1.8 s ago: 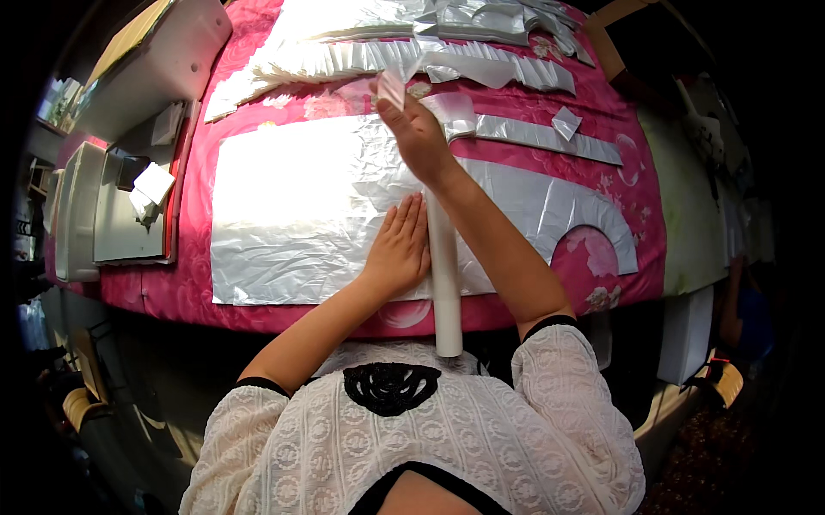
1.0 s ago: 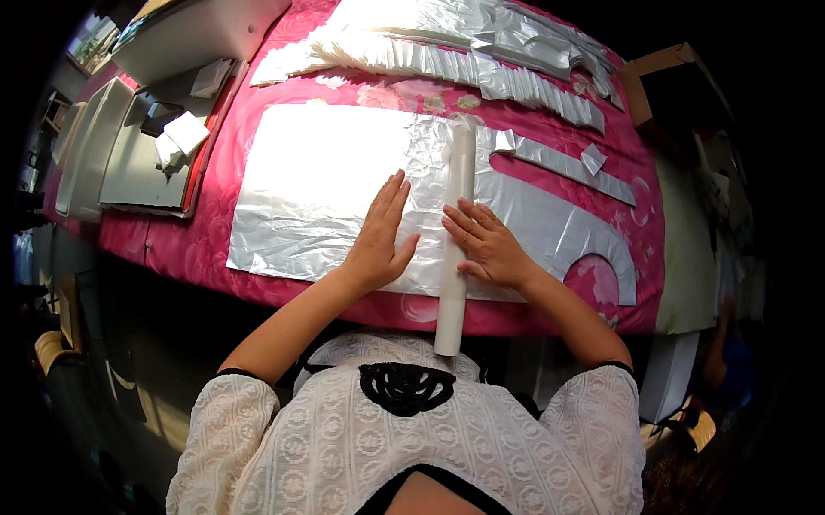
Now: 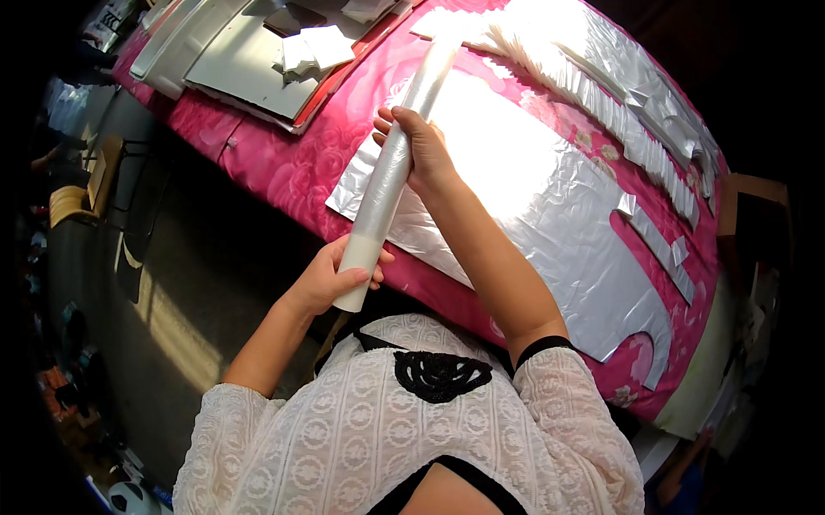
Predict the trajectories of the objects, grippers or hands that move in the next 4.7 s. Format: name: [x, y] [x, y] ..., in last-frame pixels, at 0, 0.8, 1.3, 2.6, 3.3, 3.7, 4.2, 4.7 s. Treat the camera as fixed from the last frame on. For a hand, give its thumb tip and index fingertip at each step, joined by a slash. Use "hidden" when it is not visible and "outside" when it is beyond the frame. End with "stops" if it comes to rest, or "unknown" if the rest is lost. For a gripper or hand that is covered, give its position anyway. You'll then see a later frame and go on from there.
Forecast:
white plastic pipe: [393, 167] [468, 199] [445, 253] [427, 278] [520, 251] [563, 245] [526, 247] [561, 172]
thin white plastic bag: [404, 142] [500, 174] [476, 230] [559, 217] [538, 221] [520, 228] [527, 226] [509, 255]
left hand: [367, 276]/[378, 236] [455, 262]/[452, 250] [414, 298]/[415, 307] [359, 298]/[379, 275] [470, 333]/[501, 279] [474, 335]/[503, 281] [475, 331]/[506, 295] [452, 329]/[483, 309]
right hand: [396, 110]/[411, 99] [480, 171]/[482, 171] [565, 163]/[557, 165] [630, 187]/[627, 186] [584, 164]/[585, 158] [558, 251]/[569, 222] [520, 251]/[516, 223] [533, 243]/[527, 219]

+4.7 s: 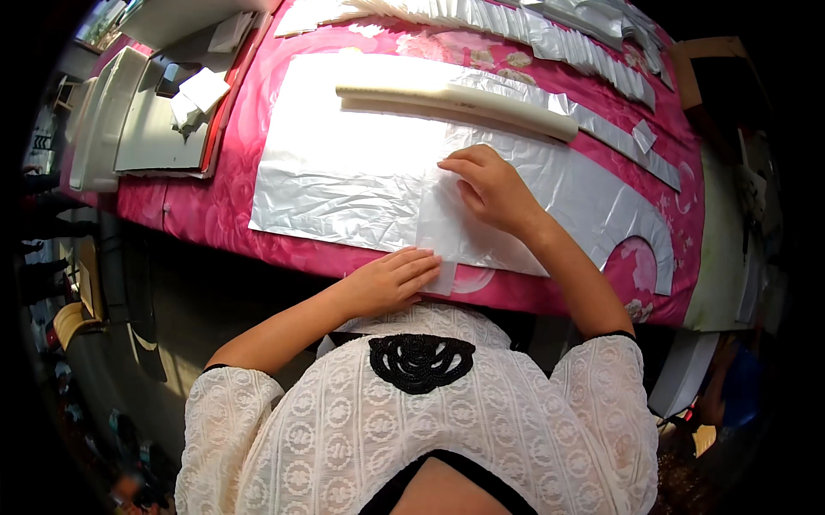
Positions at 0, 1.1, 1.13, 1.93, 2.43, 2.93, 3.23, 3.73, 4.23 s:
thin white plastic bag: [442, 206] [450, 157] [451, 158] [454, 169] [446, 172] [453, 172] [453, 171] [446, 159] hidden
left hand: [416, 300]/[438, 270] [432, 197]/[429, 155] [439, 204]/[437, 160] [430, 204]/[446, 184] [431, 193]/[419, 163] [451, 201]/[442, 143] [476, 215]/[441, 146] [411, 229]/[411, 207] [335, 286]/[338, 287]
right hand: [463, 184]/[444, 163] [460, 180]/[464, 195] [460, 180]/[465, 194] [475, 183]/[455, 172] [458, 180]/[466, 190] [455, 170]/[467, 185] [453, 173]/[469, 186] [422, 173]/[424, 135] [329, 282]/[317, 250]

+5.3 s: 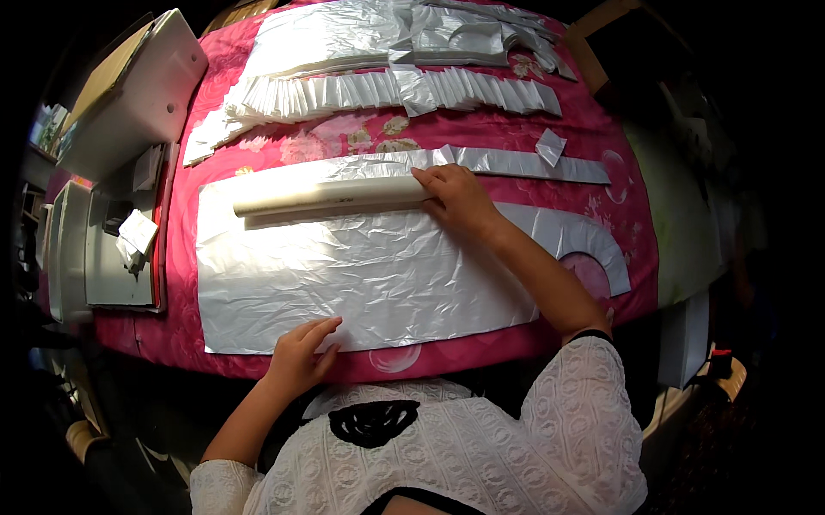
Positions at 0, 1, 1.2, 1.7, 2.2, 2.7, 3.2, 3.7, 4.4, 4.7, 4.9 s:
white plastic pipe: [339, 196] [416, 266] [419, 268] [419, 267] [430, 267] [427, 265] [428, 266] [428, 266] [433, 265] [369, 268] [302, 283]
thin white plastic bag: hidden [425, 252] [411, 271] [325, 260] [326, 257] [325, 250] [322, 246] [317, 256] [312, 260] [291, 262] [262, 275]
left hand: [335, 347]/[338, 320] [442, 328]/[437, 278] [429, 304]/[426, 272] [240, 274]/[240, 262] [410, 280]/[405, 239] [413, 278]/[406, 238] [412, 279]/[407, 239] [414, 280]/[408, 240] [389, 281]/[402, 250] [274, 309]/[283, 294] [213, 340]/[215, 323]
right hand: [425, 204]/[419, 171] [576, 246]/[578, 241] [445, 308]/[447, 294] [418, 365]/[445, 357] [427, 362]/[446, 360] [414, 212]/[437, 239] [490, 146]/[485, 144] [360, 162]/[365, 134] [438, 298]/[427, 266] [336, 349]/[314, 315] [274, 364]/[252, 337]

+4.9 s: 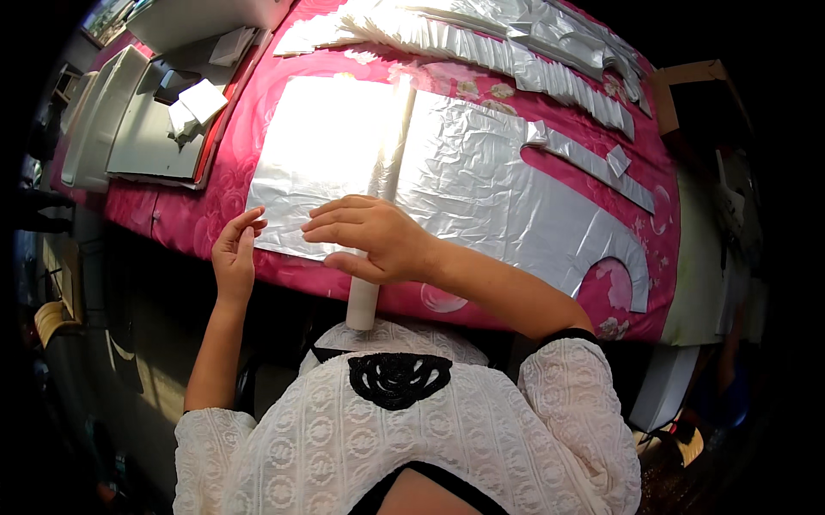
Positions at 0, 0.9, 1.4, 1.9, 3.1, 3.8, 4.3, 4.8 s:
white plastic pipe: [382, 196] [331, 174] [405, 182] [398, 252] [361, 275] [441, 213] [554, 185] [443, 172]
thin white plastic bag: [355, 170] [331, 141] [425, 145] [425, 223] [500, 180] [452, 186] [441, 203] [433, 208]
left hand: [252, 231]/[262, 213] [324, 276]/[345, 254] [377, 253]/[406, 246] [362, 314]/[372, 308] [289, 322]/[306, 297] [415, 317]/[432, 257] [426, 321]/[440, 262] [440, 326]/[445, 272]
right hand: [332, 267]/[314, 232] [312, 119]/[319, 126] [400, 149]/[399, 149] [489, 134]/[486, 137] [576, 144]/[573, 147] [504, 122]/[508, 118] [545, 201]/[554, 176] [454, 180]/[446, 155]

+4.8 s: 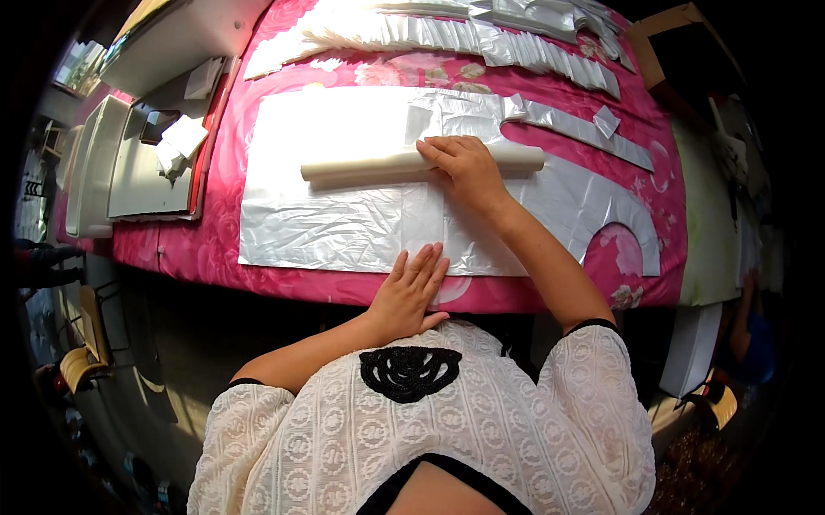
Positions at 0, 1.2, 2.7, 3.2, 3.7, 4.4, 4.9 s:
white plastic pipe: [424, 162] [435, 113] stops
thin white plastic bag: [420, 200] [428, 229] [428, 184] [429, 207] [428, 190] [433, 193] [423, 212]
left hand: [447, 316]/[443, 261] [406, 267]/[416, 221] [418, 223]/[422, 177] [414, 240]/[428, 214] [413, 191]/[392, 160] [454, 230]/[424, 160] [345, 319]/[350, 315]
right hand: [437, 168]/[424, 146] [443, 231]/[426, 219] [445, 190]/[431, 169] [452, 216]/[431, 208] [442, 191]/[448, 205] [456, 216]/[469, 199] [349, 241]/[356, 196]

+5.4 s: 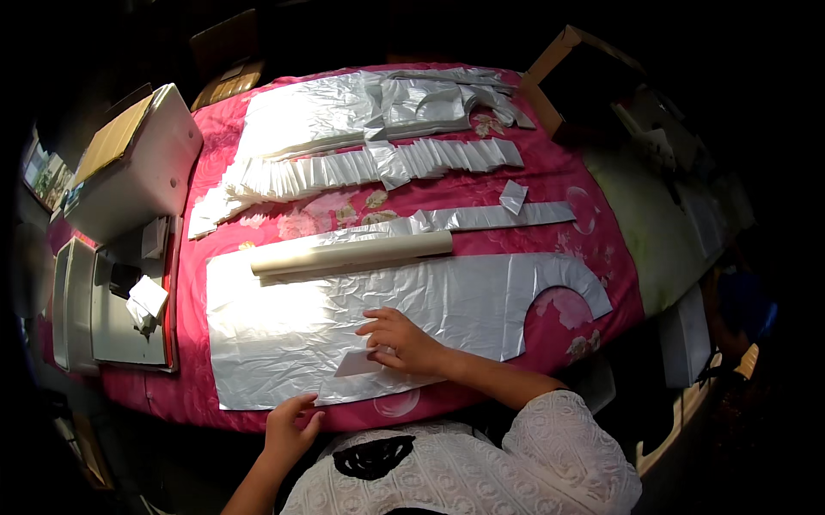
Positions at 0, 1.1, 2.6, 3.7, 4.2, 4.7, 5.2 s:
white plastic pipe: [352, 255] [363, 321] [416, 319] [415, 321] [423, 318] [313, 336] [240, 341]
thin white plastic bag: hidden [387, 312] [325, 323] [320, 320] [319, 322] [275, 330] [232, 327]
left hand: [320, 417]/[316, 403] [377, 367]/[362, 320] [392, 339]/[389, 302] [404, 342]/[396, 307] [411, 343]/[401, 301] [212, 376]/[211, 351] [266, 422]/[227, 406]
right hand: [375, 349]/[377, 343] [407, 364]/[404, 329] [426, 407]/[445, 396] [298, 254]/[310, 229] [409, 337]/[395, 314] [284, 420]/[262, 406] [213, 346]/[205, 309]

